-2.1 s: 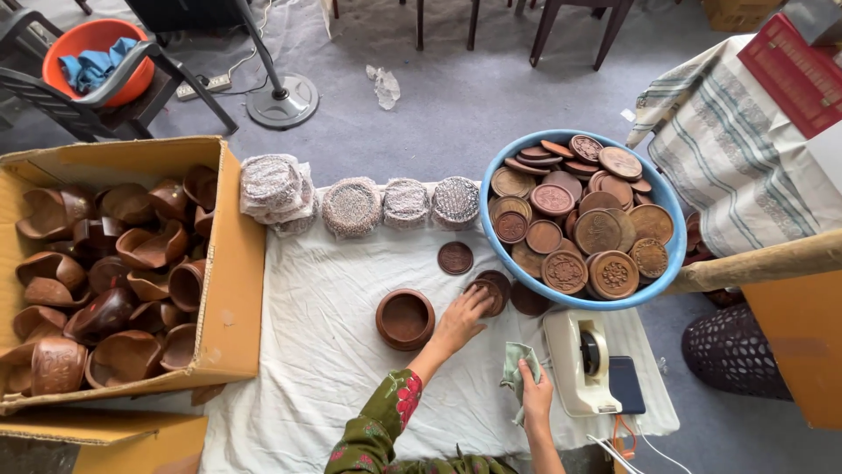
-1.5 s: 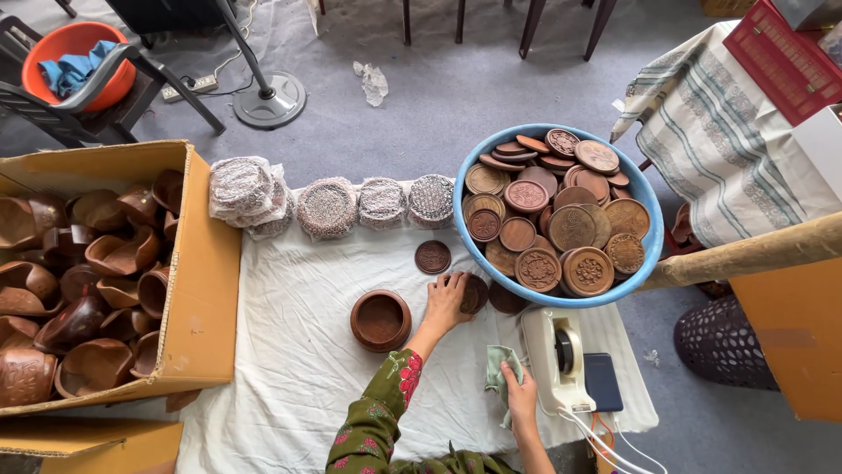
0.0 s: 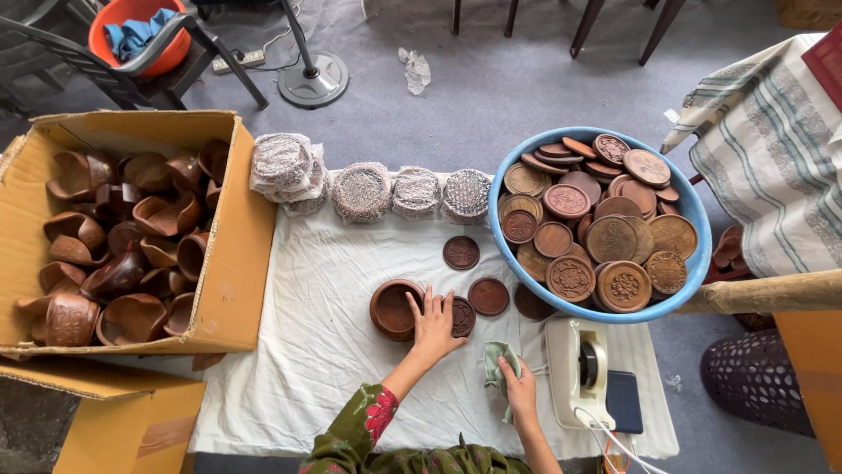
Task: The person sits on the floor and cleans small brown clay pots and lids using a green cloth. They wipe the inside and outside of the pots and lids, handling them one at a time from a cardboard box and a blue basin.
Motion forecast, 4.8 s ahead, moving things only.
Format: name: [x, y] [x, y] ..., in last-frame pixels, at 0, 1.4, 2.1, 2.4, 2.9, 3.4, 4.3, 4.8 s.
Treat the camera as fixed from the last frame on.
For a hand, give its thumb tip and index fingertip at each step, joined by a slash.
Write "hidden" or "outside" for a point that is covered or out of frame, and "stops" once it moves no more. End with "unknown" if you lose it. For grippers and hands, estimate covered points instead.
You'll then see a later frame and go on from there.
green cloth: [499, 365] [386, 334] [347, 353] [378, 360] [371, 359] [383, 349] [386, 352] [449, 346]
dark brown carved round lid: [458, 316] [388, 351] [390, 346] hidden hidden hidden hidden [397, 352]
left hand: [466, 342]/[449, 290] [372, 330]/[406, 317] [364, 331]/[387, 312] [382, 340]/[406, 321] [369, 328]/[386, 313] [382, 333]/[411, 322] [400, 336]/[394, 309] [387, 341]/[388, 329]
right hand: [501, 359]/[498, 357] [390, 350]/[388, 318] [338, 377]/[343, 335] [373, 344]/[385, 308] [366, 367]/[372, 328] [392, 340]/[393, 318] [394, 342]/[397, 321] [462, 329]/[451, 340]

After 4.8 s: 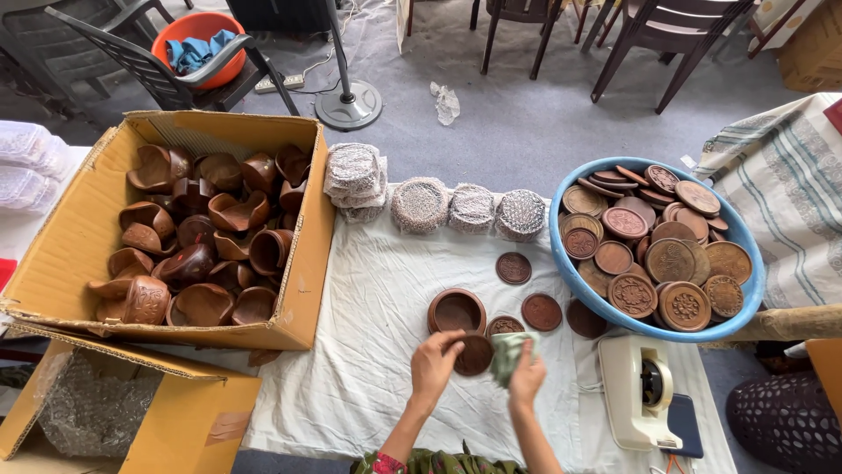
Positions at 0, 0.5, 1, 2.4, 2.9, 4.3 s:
green cloth: [509, 355] [533, 366] [544, 339] [465, 334] [467, 349] [451, 349]
dark brown carved round lid: [472, 354] [459, 317] [457, 315] stops
brown flower-carved round lid: [504, 330] [504, 330] [504, 330] [466, 359] hidden hidden
left hand: [461, 343]/[461, 332] [461, 336]/[456, 322] [470, 343]/[462, 323] [450, 327]/[483, 320] [461, 329]/[482, 318] [436, 318]/[474, 309]
right hand: [524, 339]/[510, 351] [554, 351]/[540, 352] [552, 334]/[549, 333] [471, 349]/[473, 318] [473, 344]/[480, 311] [455, 342]/[469, 306]

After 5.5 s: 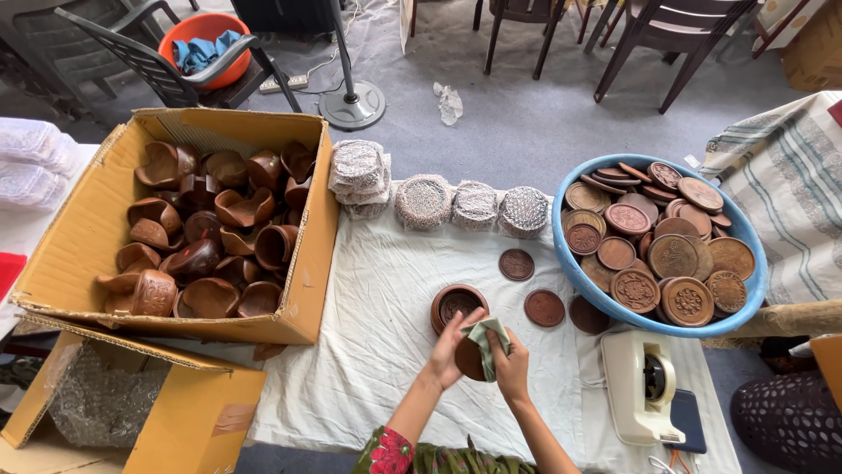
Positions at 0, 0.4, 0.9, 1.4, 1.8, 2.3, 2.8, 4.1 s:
green cloth: [488, 340] [462, 342] [484, 325] [481, 329] [516, 320] [492, 335] [497, 339] [504, 353]
brown flower-carved round lid: [474, 357] hidden hidden hidden [498, 347] [478, 346] [482, 349] [464, 309]
left hand: [457, 313]/[485, 309] [439, 313]/[487, 313] [488, 345]/[465, 312] [497, 368]/[462, 310] [505, 381]/[487, 318] [492, 375]/[465, 312] [491, 378]/[470, 313] [471, 335]/[462, 312]
right hand: [492, 330]/[487, 330] [466, 345]/[470, 312] [483, 341]/[469, 324] [483, 347]/[473, 334] [515, 334]/[508, 331] [489, 347]/[486, 340] [496, 351]/[494, 344] [515, 356]/[509, 351]

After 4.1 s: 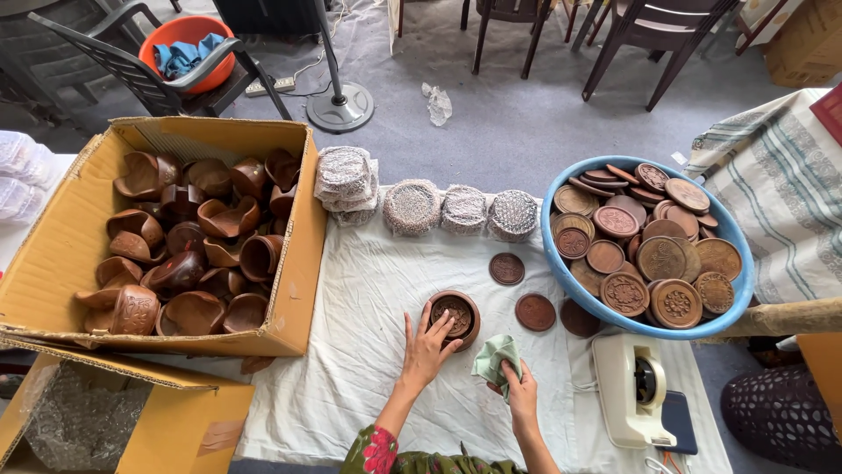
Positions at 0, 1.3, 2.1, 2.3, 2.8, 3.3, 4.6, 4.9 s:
green cloth: [495, 358] [441, 344] [495, 333] [475, 332] [444, 389] [487, 386] [452, 324] [434, 330]
reddish-brown round lid: [534, 312] [530, 310] [496, 330] [486, 336] [455, 354] [458, 362] hidden hidden
left hand: [461, 342]/[452, 318] [431, 340]/[435, 348] [493, 357]/[488, 326] [434, 331]/[450, 321] [419, 329]/[453, 316] [444, 335]/[460, 332] [416, 319]/[460, 311] [398, 322]/[448, 312]
right hand: [506, 361]/[500, 355] [517, 323]/[542, 294] [511, 336]/[488, 321] [488, 339]/[473, 324] [461, 385]/[464, 323] [495, 363]/[483, 322] [459, 357]/[469, 318] [439, 377]/[444, 333]

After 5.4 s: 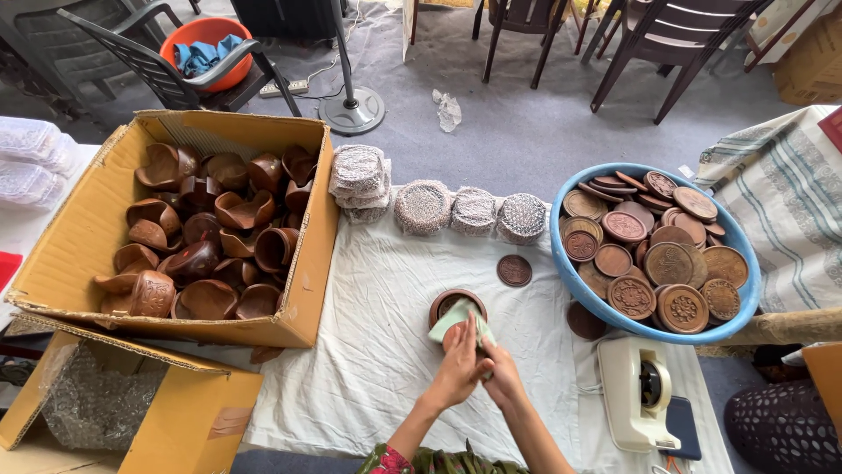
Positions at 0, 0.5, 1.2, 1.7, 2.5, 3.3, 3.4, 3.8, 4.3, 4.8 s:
green cloth: [460, 321] [474, 313] [454, 348] [477, 323] [480, 327] [459, 322] [456, 329] [479, 316] [481, 354] [455, 336]
reddish-brown round lid: [454, 338] [466, 354] [481, 348] [492, 343] [475, 360] hidden hidden hidden [468, 346] [456, 360]
left hand: [490, 363]/[471, 314] [439, 331]/[470, 325] [444, 329]/[479, 320] [511, 369]/[501, 318] [445, 326]/[474, 319] [428, 320]/[472, 314] [420, 320]/[465, 313] [462, 343]/[482, 315] [454, 326]/[458, 310] [430, 325]/[464, 308]
right hand: [490, 337]/[474, 333] [487, 335]/[486, 316] [459, 348]/[470, 311] [510, 339]/[494, 321] [487, 336]/[487, 325] [457, 354]/[468, 314] [453, 367]/[461, 324] [487, 331]/[492, 302] [486, 344]/[476, 345] [482, 350]/[473, 323]

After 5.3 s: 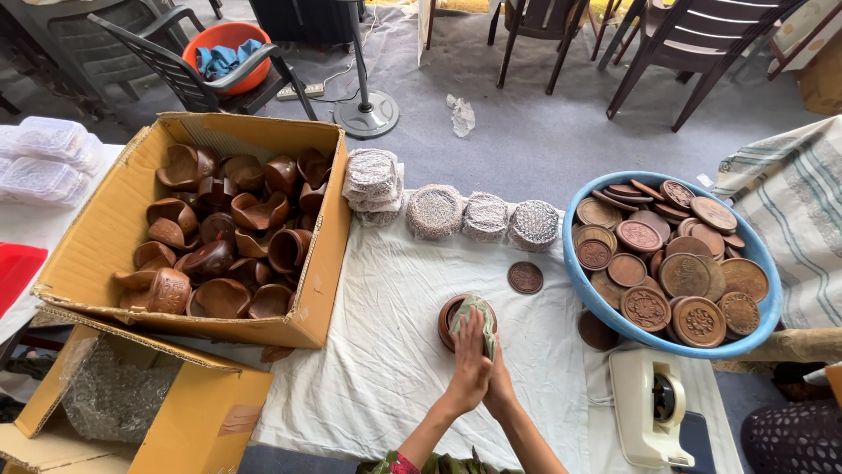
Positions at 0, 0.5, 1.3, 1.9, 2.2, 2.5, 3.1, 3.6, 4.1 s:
green cloth: [476, 323] [496, 363] [514, 362] [516, 365] [510, 364] [483, 366] [426, 340] [420, 346] [419, 305]
reddish-brown round lid: [469, 363] [478, 362] [467, 319] stops
small dark brown round lid: [525, 278] [525, 278] [525, 278] [525, 278] [525, 278] [525, 278] [521, 275] [514, 287] [515, 317]
left hand: [478, 356]/[476, 311] [489, 385]/[479, 327] [478, 346]/[458, 293] [477, 357]/[471, 325] [476, 355]/[466, 321] [465, 358]/[479, 357] [420, 340]/[427, 338] [414, 345]/[421, 342] [422, 318]/[429, 315]
right hand: [494, 342]/[479, 329] [497, 360]/[487, 352] [540, 361]/[526, 357] [542, 365]/[527, 361] [537, 361]/[522, 357] [509, 358]/[493, 359] [508, 300]/[520, 276] [500, 302]/[516, 269] [501, 330]/[527, 300]

